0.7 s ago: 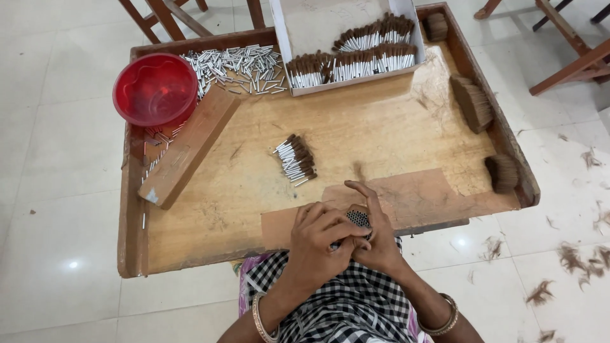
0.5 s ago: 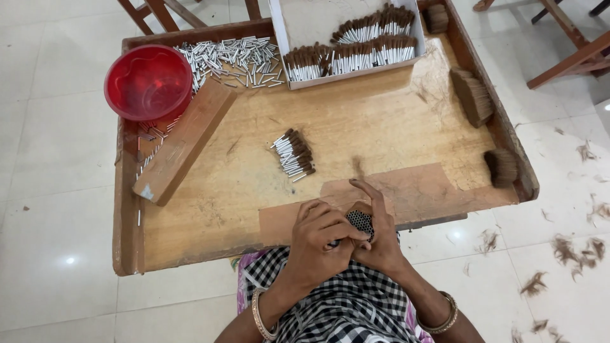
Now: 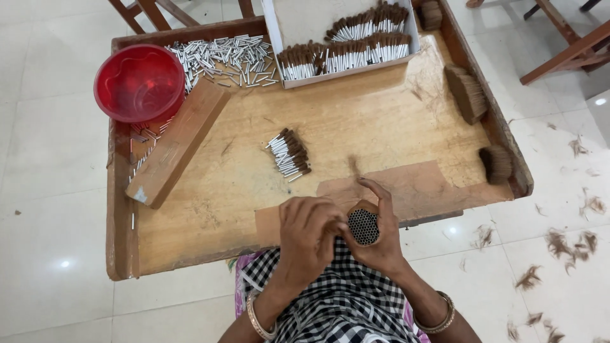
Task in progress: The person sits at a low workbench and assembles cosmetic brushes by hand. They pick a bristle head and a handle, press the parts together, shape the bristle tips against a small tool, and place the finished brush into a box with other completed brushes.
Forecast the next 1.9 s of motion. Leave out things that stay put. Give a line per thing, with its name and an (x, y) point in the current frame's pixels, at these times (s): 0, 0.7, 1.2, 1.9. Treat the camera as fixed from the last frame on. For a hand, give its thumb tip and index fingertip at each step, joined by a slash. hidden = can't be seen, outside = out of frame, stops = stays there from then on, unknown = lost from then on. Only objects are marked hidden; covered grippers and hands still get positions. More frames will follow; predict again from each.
bundle of metal ferrules with brown bristles: (363, 225) (362, 232) (382, 192) hidden
left hand: (330, 215)/(333, 213) (350, 226)/(351, 228) (328, 211)/(329, 207) (290, 240)/(291, 238)
right hand: (345, 221)/(368, 178) (343, 228)/(366, 185) (370, 186)/(374, 180) (339, 61)/(324, 52)

